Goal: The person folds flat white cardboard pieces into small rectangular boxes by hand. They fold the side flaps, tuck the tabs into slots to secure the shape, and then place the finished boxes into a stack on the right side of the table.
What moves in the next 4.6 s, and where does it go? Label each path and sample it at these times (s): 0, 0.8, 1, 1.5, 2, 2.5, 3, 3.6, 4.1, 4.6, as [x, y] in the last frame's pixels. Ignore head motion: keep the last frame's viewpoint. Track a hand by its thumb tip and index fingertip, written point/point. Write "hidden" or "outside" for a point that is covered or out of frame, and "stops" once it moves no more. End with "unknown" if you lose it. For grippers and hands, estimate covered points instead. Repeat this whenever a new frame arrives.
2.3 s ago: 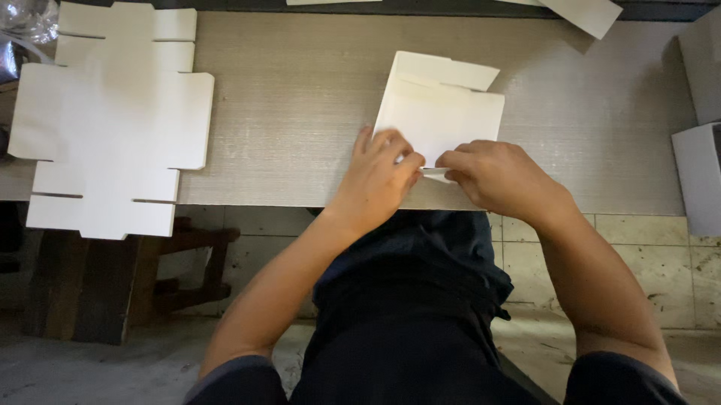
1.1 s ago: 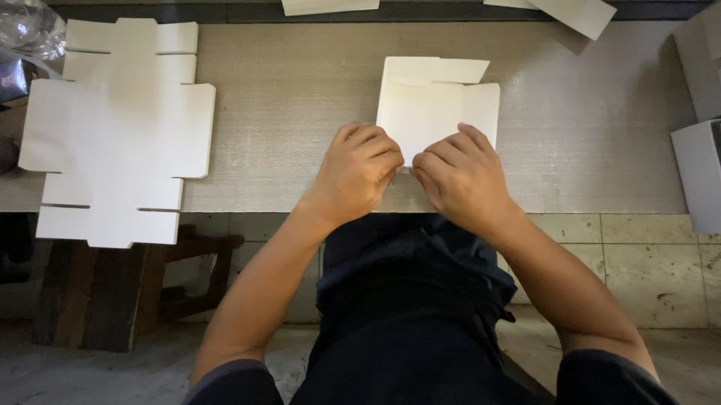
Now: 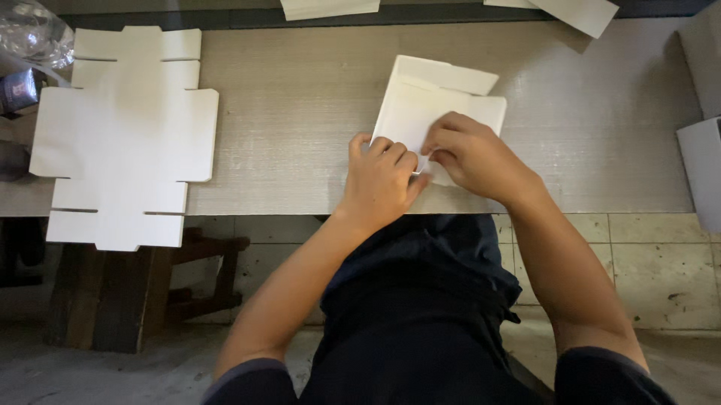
white folded cardboard box: [435, 120] [424, 176] [443, 186] [443, 194] [445, 198] [444, 197] [409, 165] [396, 160] [395, 160] [401, 166]
left hand: [428, 177]/[408, 172] [391, 215]/[377, 199] [420, 284]/[425, 238] [399, 139]/[403, 137] [390, 141]/[392, 149] [401, 144]/[401, 141] [392, 135]/[398, 113] [443, 228]/[438, 204] [434, 232]/[433, 207] [361, 193]/[375, 186]
right hand: [431, 155]/[430, 152] [481, 160]/[485, 138] [466, 137]/[456, 120] [425, 137]/[423, 129] [418, 142]/[420, 140] [429, 139]/[430, 136] [451, 133]/[454, 118] [455, 164]/[448, 139] [436, 148]/[452, 141] [434, 141]/[433, 129]

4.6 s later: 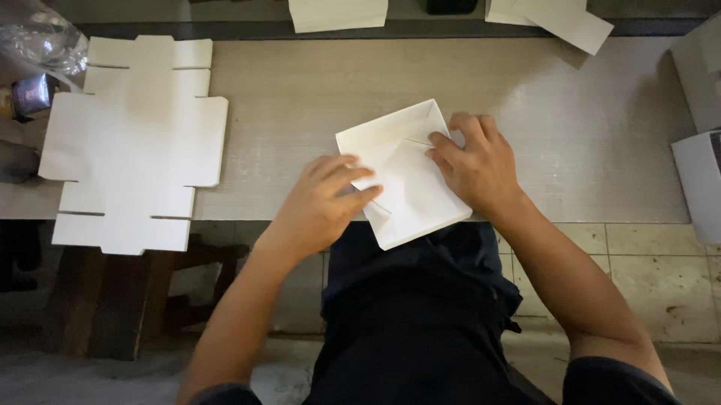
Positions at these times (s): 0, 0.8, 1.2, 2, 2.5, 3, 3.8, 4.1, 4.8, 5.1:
white folded cardboard box: [404, 173] [405, 157] [402, 156] [405, 152] [403, 149] [398, 143] [414, 151] stops
left hand: [366, 198]/[379, 192] [388, 190]/[390, 190] [392, 191]/[392, 174] [353, 196]/[373, 151] [368, 172]/[371, 146] [364, 179]/[365, 149] [371, 172]/[370, 144] [373, 168]/[370, 144] [389, 203]/[389, 189] [386, 199]/[383, 198]
right hand: [436, 149]/[436, 138] [424, 174]/[420, 170] [405, 192]/[399, 167] [402, 181]/[412, 171] [387, 214]/[388, 178] [372, 227]/[379, 166] [393, 198]/[383, 187] [400, 201]/[392, 191] [411, 211]/[410, 201] [417, 200]/[411, 212]

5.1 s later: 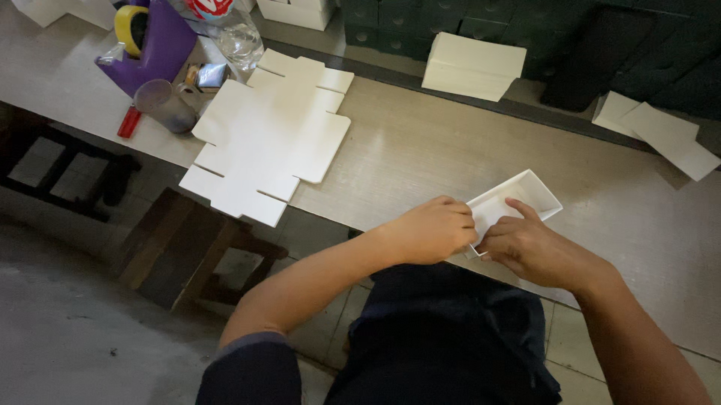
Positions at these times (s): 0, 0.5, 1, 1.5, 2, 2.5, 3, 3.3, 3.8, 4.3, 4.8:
white folded cardboard box: [509, 211] [514, 216] [511, 221] [511, 220] [494, 207] [479, 223] [484, 221] [481, 218] [484, 213] [489, 208] [496, 226]
left hand: [464, 245]/[461, 243] [464, 245]/[475, 245] [479, 255]/[481, 258] [498, 290]/[487, 256] [439, 225]/[450, 216] [466, 252]/[469, 251] [461, 255]/[473, 248] [464, 252]/[471, 244] [467, 245]/[471, 238] [470, 243]/[474, 233] [468, 251]/[488, 199]
right hand: [493, 256]/[483, 264] [495, 263]/[498, 256] [498, 268]/[506, 250] [493, 269]/[495, 240] [525, 237]/[521, 242] [495, 283]/[497, 267] [483, 278]/[494, 268] [494, 272]/[495, 263] [489, 274]/[494, 264] [486, 266]/[491, 244] [514, 260]/[533, 223]

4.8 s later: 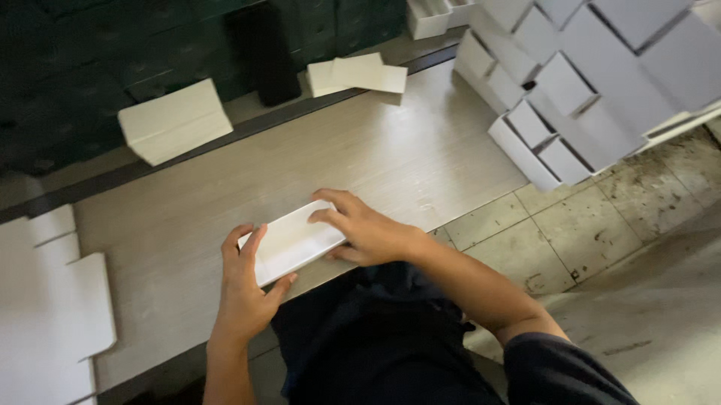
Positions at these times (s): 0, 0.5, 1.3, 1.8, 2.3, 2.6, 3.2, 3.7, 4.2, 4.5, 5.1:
white folded cardboard box: [293, 242] [298, 237] [304, 234] [303, 232] [307, 232] [303, 237] [479, 165] outside outside outside hidden
small white rectangular insert card: [372, 75] [372, 75] [319, 198] [305, 232] [314, 237] hidden hidden hidden hidden hidden hidden
left hand: [293, 277]/[265, 228] [287, 273]/[256, 229] [290, 273]/[231, 224] [289, 275]/[232, 223] [292, 275]/[261, 233] [283, 275]/[245, 230] [285, 281]/[242, 228] [289, 274]/[246, 224] [298, 275]/[258, 225] [304, 272]/[280, 232] [303, 297]/[294, 298]
right hand: [330, 252]/[313, 219] [346, 153]/[332, 113] [346, 187]/[347, 195] [342, 233]/[329, 231] [333, 264]/[310, 239] [352, 255]/[335, 211] [536, 244]/[580, 206] outside [669, 114]/outside [384, 208]/[384, 196] [309, 266]/[302, 260]

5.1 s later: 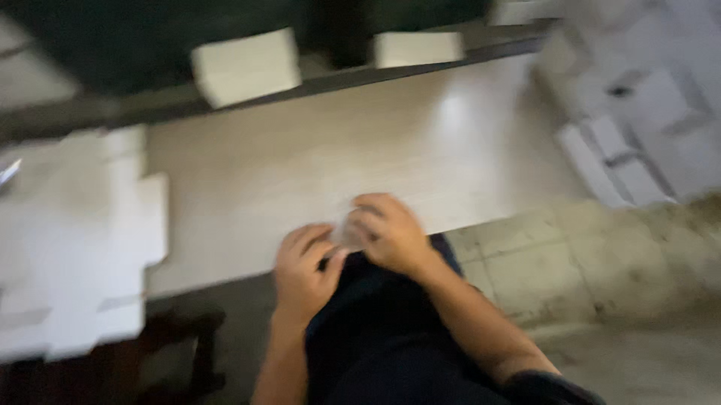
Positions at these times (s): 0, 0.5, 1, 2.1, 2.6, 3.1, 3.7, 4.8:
flat white die-cut cardboard blank: [62, 242] [62, 242] [84, 215] [22, 208] [312, 211] [313, 149] [332, 158] [336, 188]
left hand: [345, 248]/[337, 247] [268, 238]/[263, 226] [192, 213]/[161, 217] [56, 216]/[62, 191] [229, 210]/[221, 186] [229, 213]/[209, 191] [252, 212]/[234, 216] [292, 211]/[286, 206]
right hand: [355, 226]/[351, 218] [352, 226]/[351, 219] [352, 222]/[353, 217] [362, 222]/[362, 209] [454, 173]/[460, 182] [457, 164]/[461, 120] [449, 168]/[453, 166] [311, 216]/[345, 172]

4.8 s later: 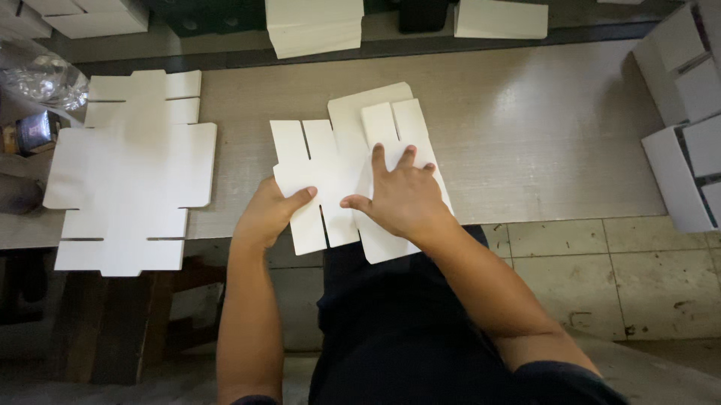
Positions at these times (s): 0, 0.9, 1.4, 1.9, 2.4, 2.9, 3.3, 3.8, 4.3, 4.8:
flat white die-cut cardboard blank: [383, 174] [393, 177] [391, 176] [391, 176] [379, 169] [376, 172] [375, 174] [375, 174] [374, 176] [400, 96]
left hand: [323, 190]/[315, 183] [314, 202]/[309, 195] [322, 195]/[317, 188] [317, 195]/[310, 189] [297, 167]/[308, 158] [383, 184]/[374, 113] [276, 172]/[280, 149] [312, 168]/[291, 136] [334, 164]/[302, 137] [260, 178]/[260, 170]
right hand: [344, 197]/[382, 149] [489, 160]/[503, 140] [430, 172]/[438, 150] [498, 150]/[500, 136] [478, 160]/[497, 145] [472, 164]/[493, 150] [473, 164]/[492, 150] [471, 166]/[491, 153] [470, 166]/[489, 152] [559, 132]/[590, 122]

